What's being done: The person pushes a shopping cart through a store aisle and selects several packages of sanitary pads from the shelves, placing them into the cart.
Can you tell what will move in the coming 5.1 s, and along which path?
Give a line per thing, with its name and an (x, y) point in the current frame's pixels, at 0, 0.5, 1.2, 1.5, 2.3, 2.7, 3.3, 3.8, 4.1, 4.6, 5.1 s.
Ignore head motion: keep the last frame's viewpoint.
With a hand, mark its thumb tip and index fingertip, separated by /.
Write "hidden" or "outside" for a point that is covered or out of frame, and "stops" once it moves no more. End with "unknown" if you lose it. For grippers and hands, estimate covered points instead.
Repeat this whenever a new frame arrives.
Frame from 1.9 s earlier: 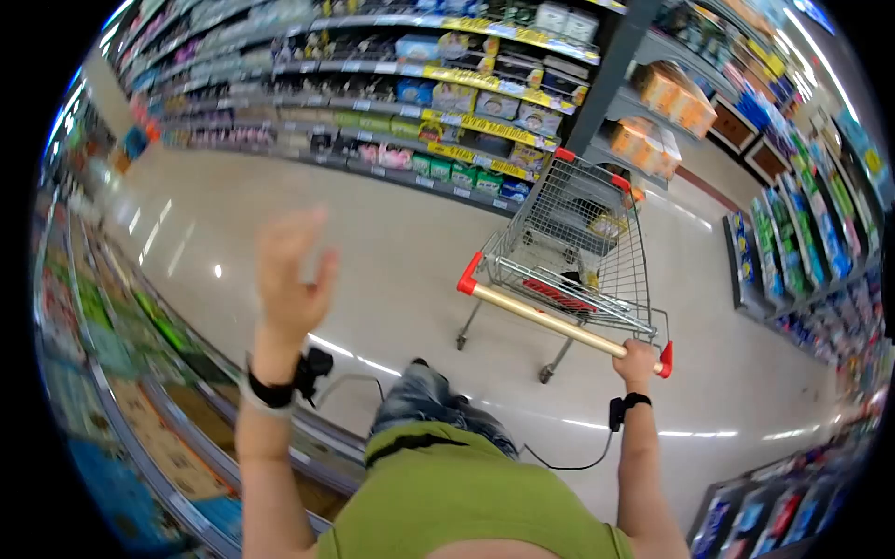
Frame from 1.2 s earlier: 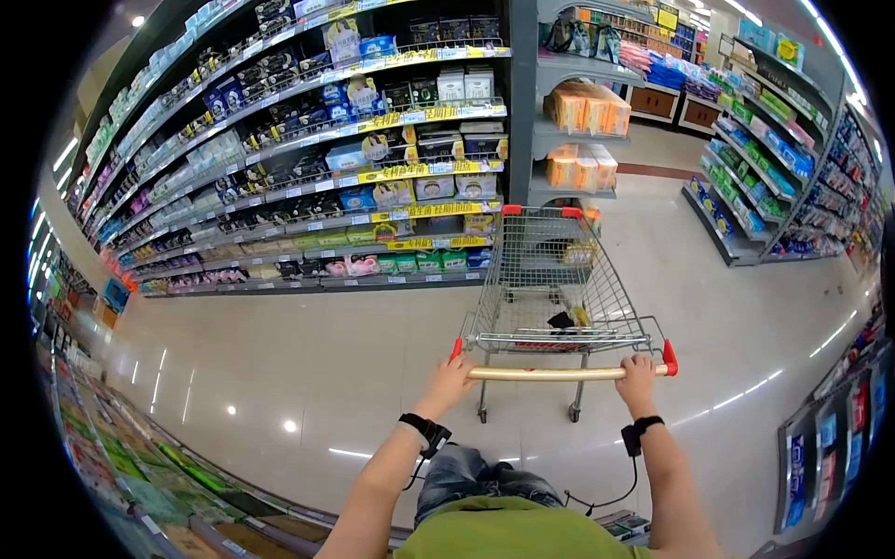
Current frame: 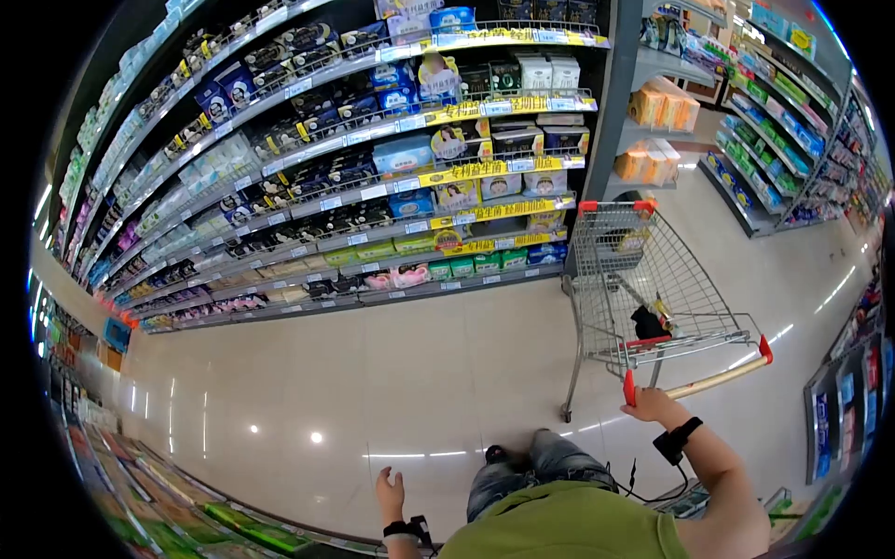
white sanitary pad packs: (548, 73) (548, 73) (548, 73) (548, 73) (548, 73) (548, 73) (554, 74) (561, 74) (560, 72) (572, 70) (601, 183)
left hand: (399, 471)/(389, 465) (414, 367)/(409, 356) (447, 258)/(447, 250) (449, 204)/(448, 199) (481, 143)/(476, 140) (527, 87)/(528, 75) (538, 79)/(531, 64) (557, 78)/(553, 61) (547, 82)/(552, 61) (554, 83)/(560, 65) (584, 195)/(597, 181)
right hand: (620, 406)/(638, 395) (597, 368)/(606, 358) (587, 322)/(600, 320) (548, 243)/(560, 241) (560, 134)/(566, 131) (577, 75)/(579, 67) (570, 77)/(575, 63) (571, 86)/(582, 71) (571, 83)/(577, 71) (579, 85)/(588, 70) (594, 196)/(617, 181)

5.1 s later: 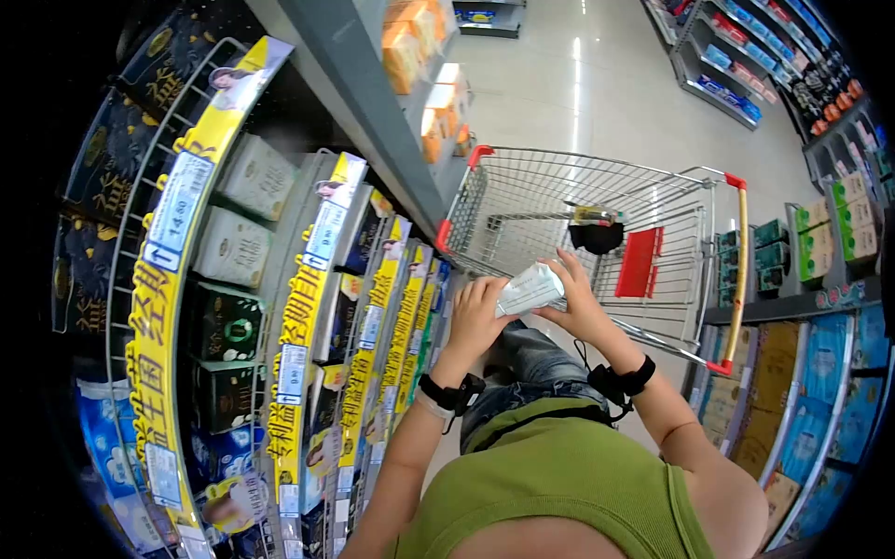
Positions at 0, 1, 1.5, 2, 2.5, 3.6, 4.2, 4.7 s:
white sanitary pad packs: (530, 289) (502, 247) (515, 259) (515, 259) (515, 259) hidden hidden hidden
white sanitary pad packs: (245, 214) (245, 214) (245, 214) (245, 214) (259, 228) (509, 234) (523, 240) (531, 248)
left hand: (512, 311)/(506, 279) (504, 243)/(504, 243) (487, 224)/(481, 210) (225, 236)/(199, 223) (229, 248)/(208, 233) (488, 260)/(478, 217) (495, 263)/(491, 254) (442, 386)/(438, 383)
right hand: (539, 309)/(543, 260) (516, 261)/(517, 246) (524, 243)/(528, 228) (269, 201)/(242, 180) (260, 196)/(224, 174) (534, 238)/(514, 198) (537, 280)/(536, 272) (508, 263)/(504, 260)

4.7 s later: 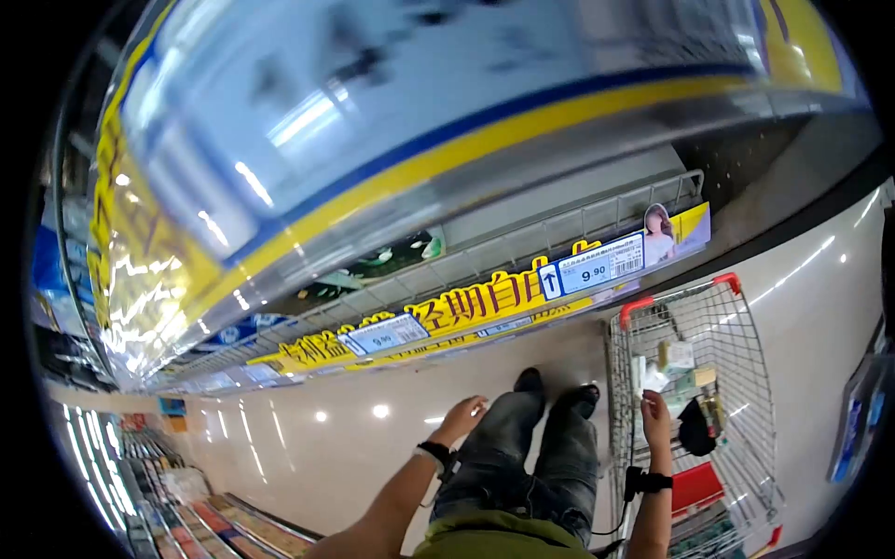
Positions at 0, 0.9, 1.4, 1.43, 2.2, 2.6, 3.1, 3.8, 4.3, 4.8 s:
white sanitary pad packs: hidden hidden hidden hidden hidden (714, 299) (710, 422) (677, 408) stops
left hand: (486, 406)/(486, 398) (435, 96)/(420, 38) (430, 70)/(420, 30) (431, 69)/(421, 29) (449, 85)/(446, 15) (623, 352)/(752, 251) (692, 427)/(727, 399) (650, 417)/(655, 403) (526, 401)/(528, 383) (318, 431)/(270, 403)
right hand: (643, 399)/(645, 391) (552, 59)/(531, 2) (592, 40)/outside (592, 41)/(570, 0) (605, 69)/(581, 21) (762, 413)/(796, 400) (719, 461)/(740, 445) (653, 417)/(658, 406) (627, 413)/(626, 399) (498, 435)/(486, 405)

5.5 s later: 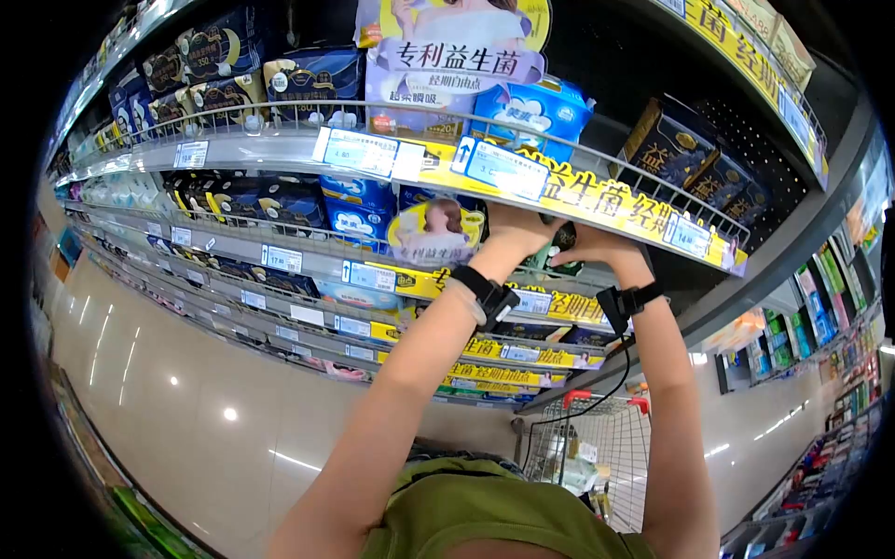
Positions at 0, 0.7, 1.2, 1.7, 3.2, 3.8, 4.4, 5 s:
dark green and black sanitary pad packs: (545, 245) (549, 245) (551, 245) (571, 249) (614, 527) (569, 524) (574, 517) hidden
left hand: (563, 204)/(546, 167) (517, 249)/(526, 210) (521, 249)/(531, 212) (544, 240)/(562, 192) (602, 518)/(628, 514) (553, 527)/(555, 520) (556, 511)/(560, 504) (395, 430)/(396, 414)
right hand: (553, 261)/(564, 198) (568, 259)/(570, 199) (568, 261)/(570, 202) (594, 275)/(599, 218) (591, 544)/(625, 530) (552, 536)/(561, 530) (546, 530)/(550, 526) (562, 471)/(570, 460)

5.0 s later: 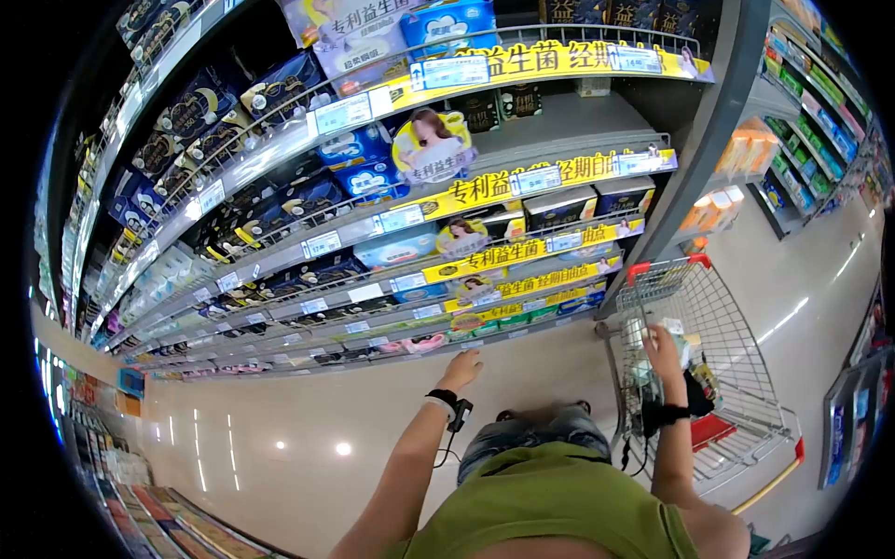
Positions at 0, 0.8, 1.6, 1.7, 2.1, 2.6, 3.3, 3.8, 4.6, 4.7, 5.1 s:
dark green and black sanitary pad packs: (499, 108) hidden (523, 88) (527, 90) (541, 111) (575, 125) (609, 321) (629, 355) (687, 414) (678, 411) (677, 410)
left hand: (481, 361)/(477, 347) (522, 102)/(508, 82) (505, 106)/(495, 87) (501, 108)/(491, 91) (512, 120)/(506, 106) (602, 142)/(596, 131) (611, 334)/(616, 326) (619, 370)/(630, 361) (674, 412)/(678, 400) (666, 413)/(666, 404) (665, 418)/(665, 414)
right hand: (645, 335)/(649, 323) (555, 111)/(555, 91) (527, 99)/(512, 73) (530, 103)/(515, 76) (550, 120)/(536, 97) (642, 149)/(634, 130) (645, 367)/(641, 337) (655, 383)/(642, 366) (690, 432)/(696, 418) (679, 422)/(681, 415) (661, 426)/(661, 422)

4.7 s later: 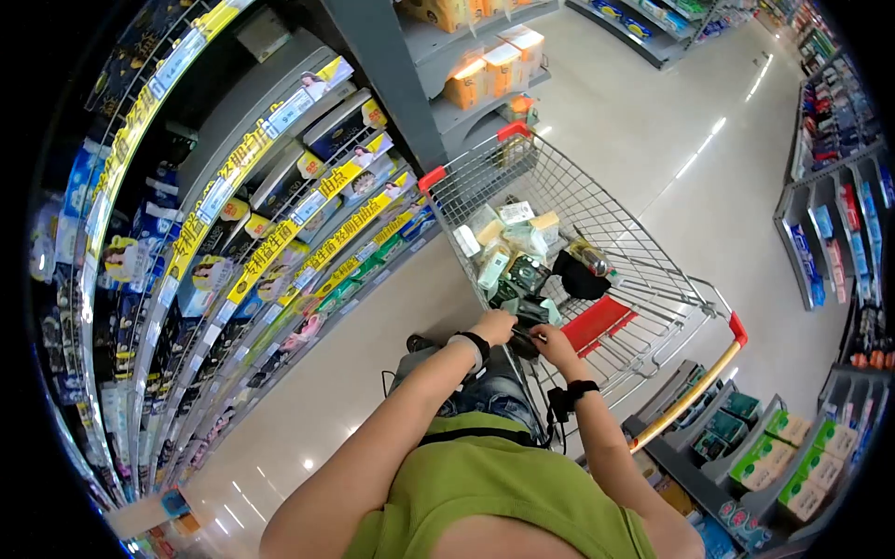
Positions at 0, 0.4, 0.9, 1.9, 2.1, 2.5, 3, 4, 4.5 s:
left hand: (512, 329)/(513, 316) (507, 339)/(509, 331) (381, 361)/(377, 347) (345, 462)/(345, 459) (333, 449)/(334, 446) (326, 430)/(330, 431) (322, 412)/(324, 412) (295, 409)/(295, 406) (120, 307)/(109, 300)
right hand: (530, 337)/(531, 327) (514, 344)/(516, 336) (464, 324)/(462, 306) unknown

